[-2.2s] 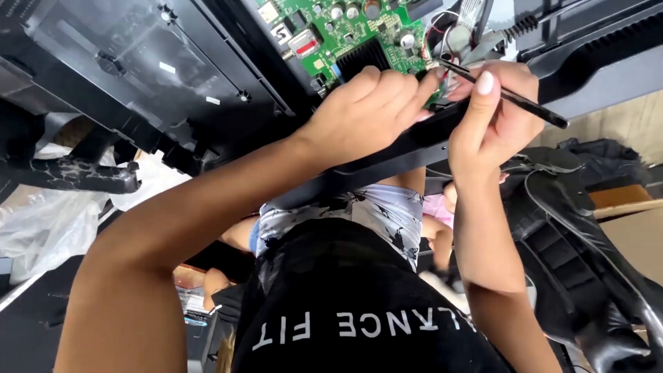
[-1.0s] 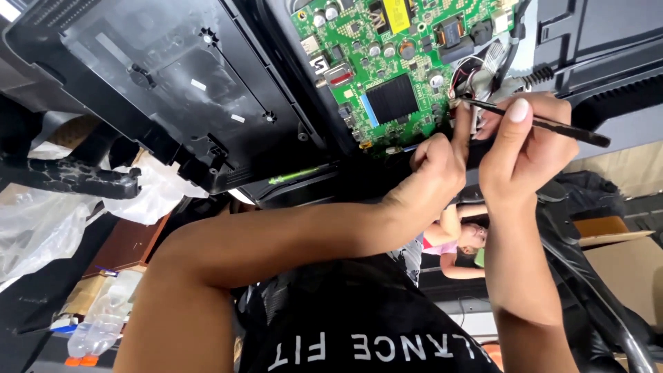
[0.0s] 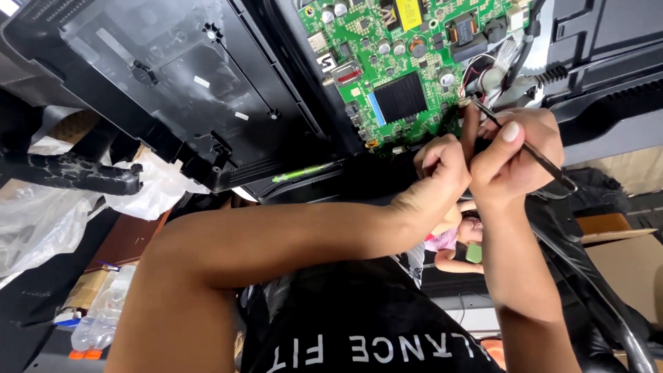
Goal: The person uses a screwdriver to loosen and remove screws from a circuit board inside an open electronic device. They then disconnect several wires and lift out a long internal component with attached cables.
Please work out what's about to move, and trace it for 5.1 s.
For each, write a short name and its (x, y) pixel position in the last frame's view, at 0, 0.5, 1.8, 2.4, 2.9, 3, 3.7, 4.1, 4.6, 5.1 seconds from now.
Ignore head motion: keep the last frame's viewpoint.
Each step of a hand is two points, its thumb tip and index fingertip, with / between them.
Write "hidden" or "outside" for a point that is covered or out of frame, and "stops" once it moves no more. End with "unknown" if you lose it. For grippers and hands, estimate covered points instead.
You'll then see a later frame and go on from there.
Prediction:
metal tweezers: (524, 145) (520, 146) (526, 161) (513, 160) (522, 151) (526, 151) (552, 131) (556, 113) (560, 102) (542, 132)
left hand: (448, 149)/(468, 108) (443, 173)/(413, 180) (447, 117)/(479, 97) (457, 98)/(443, 105) (451, 117)/(437, 112) (453, 121)/(435, 117) (440, 141)/(471, 106) (449, 147)/(472, 102) (453, 153)/(468, 112) (455, 153)/(471, 107)
right hand: (517, 127)/(506, 124) (515, 127)/(498, 125) (516, 146)/(510, 133) (509, 151)/(495, 132) (517, 143)/(506, 128) (521, 138)/(508, 127) (557, 124)/(538, 123) (541, 95)/(517, 111) (551, 83)/(535, 97) (534, 112)/(521, 118)

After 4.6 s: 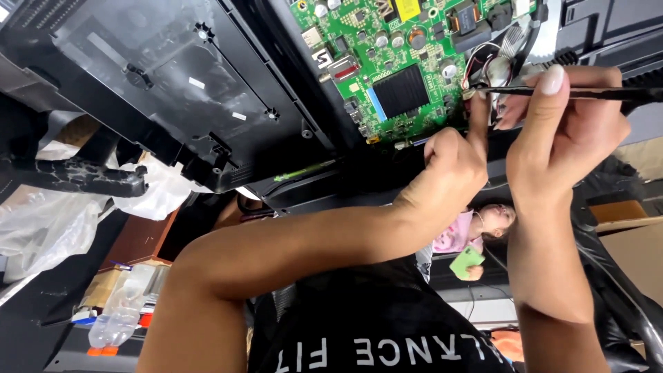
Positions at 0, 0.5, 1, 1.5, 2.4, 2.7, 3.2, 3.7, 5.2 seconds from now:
metal tweezers: (570, 93) (551, 126) (543, 133) (578, 139) (539, 153) (539, 155) (532, 152) (543, 142) (570, 126)
left hand: (457, 148)/(472, 105) (459, 148)/(475, 99) (447, 141)/(455, 107) (435, 123)/(480, 99) (452, 100)/(480, 84) (454, 92)/(447, 86) (449, 89)/(440, 94) (451, 81)/(451, 85) (444, 137)/(475, 104)
right hand: (560, 74)/(542, 88) (541, 104)/(528, 110) (542, 114)/(524, 116) (590, 137)/(575, 123) (523, 136)/(527, 132) (521, 137)/(528, 128) (521, 134)/(520, 128) (525, 127)/(528, 125) (542, 108)/(543, 108)

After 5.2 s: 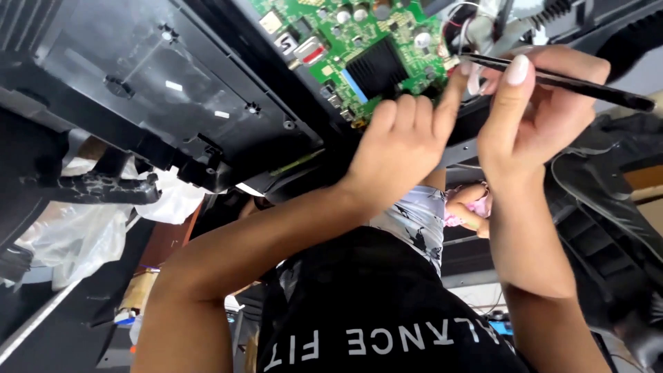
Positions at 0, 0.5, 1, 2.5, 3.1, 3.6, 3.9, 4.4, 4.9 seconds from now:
metal tweezers: (557, 80) (542, 66) (536, 54) (528, 74) (527, 97) (526, 98) (536, 84) (536, 121) (527, 110)
left hand: (430, 110)/(459, 71) (443, 114)/(461, 63) (450, 118)/(461, 65) (453, 117)/(457, 71) (441, 118)/(459, 64) (432, 117)/(461, 68) (425, 115)/(445, 69) (420, 64)/(427, 74) (460, 64)/(459, 42)
right hand: (521, 64)/(527, 64) (512, 52)/(520, 52) (513, 36)/(521, 44) (491, 59)/(506, 59) (498, 71)/(506, 75) (503, 70)/(511, 80) (528, 54)/(533, 78) (522, 108)/(532, 100) (512, 97)/(515, 89)

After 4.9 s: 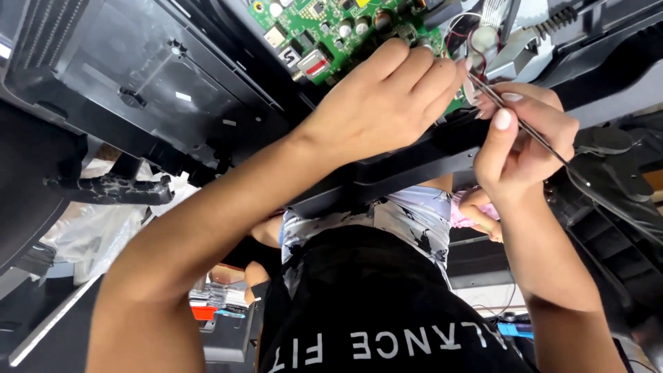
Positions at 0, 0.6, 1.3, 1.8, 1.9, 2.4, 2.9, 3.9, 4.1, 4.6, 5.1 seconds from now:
metal tweezers: (525, 125) (529, 134) (536, 129) (531, 129) (532, 129) (528, 127) (523, 122) (550, 91) (544, 85) (532, 82) (563, 120)
left hand: (457, 81)/(456, 58) (440, 79)/(432, 79) (428, 83)/(417, 73) (438, 87)/(439, 73) (446, 84)/(445, 71) (445, 80)/(435, 74) (452, 66)/(433, 74) (435, 120)/(465, 71) (444, 113)/(463, 71) (438, 118)/(463, 72) (425, 113)/(472, 64)
right hand: (510, 112)/(514, 104) (503, 111)/(510, 104) (505, 106)/(502, 107) (504, 105)/(498, 108) (505, 105)/(499, 108) (508, 106)/(499, 107) (506, 103)/(500, 103) (516, 76)/(518, 76) (513, 67)/(514, 72) (497, 64)/(502, 70) (545, 97)/(546, 95)

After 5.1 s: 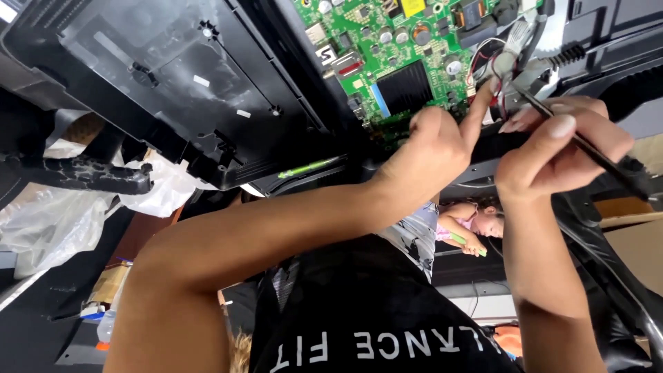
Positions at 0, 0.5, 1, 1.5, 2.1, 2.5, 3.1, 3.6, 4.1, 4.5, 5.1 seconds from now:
metal tweezers: (580, 142) outside (638, 70) outside outside stops
red, black and white wire bundle with white plug: (480, 48) (480, 48) (480, 48) (480, 48) (480, 48) (475, 74) (483, 68) (474, 76) (472, 79) (468, 81) (499, 65)
left hand: (442, 125)/(489, 86) (444, 119)/(481, 85) (462, 125)/(457, 103) (468, 90)/(469, 91) (456, 116)/(473, 81) (441, 160)/(457, 152) (428, 179)/(437, 150) (429, 153)/(422, 120) (450, 146)/(429, 110) (471, 145)/(441, 111) (419, 156)/(412, 119)
right hand: (569, 120)/(565, 119) outside (620, 64)/(594, 88) outside (491, 87)/(518, 86) (467, 89)/(477, 77) (477, 66)/(501, 87) (468, 74)/(482, 97) (462, 75)/(479, 96) (463, 77)/(479, 98) (512, 76)/(521, 67)

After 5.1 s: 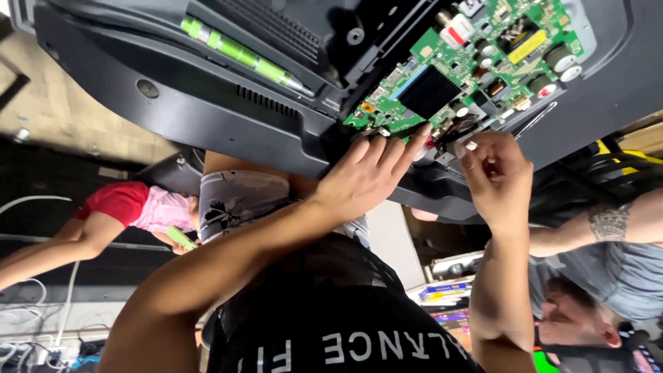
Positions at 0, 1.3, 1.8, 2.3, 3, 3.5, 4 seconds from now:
left hand: (402, 157)/(430, 124) (443, 161)/(442, 133) (433, 157)/(445, 126) (419, 162)/(438, 136) (381, 187)/(397, 178) (382, 209)/(400, 185) (399, 213)/(399, 200)
right hand: (463, 146)/(471, 145) (462, 132)/(462, 128) (466, 144)/(472, 137) (479, 159)/(488, 154) (483, 168)/(496, 159) (487, 164)/(495, 152) (473, 136)/(465, 122)

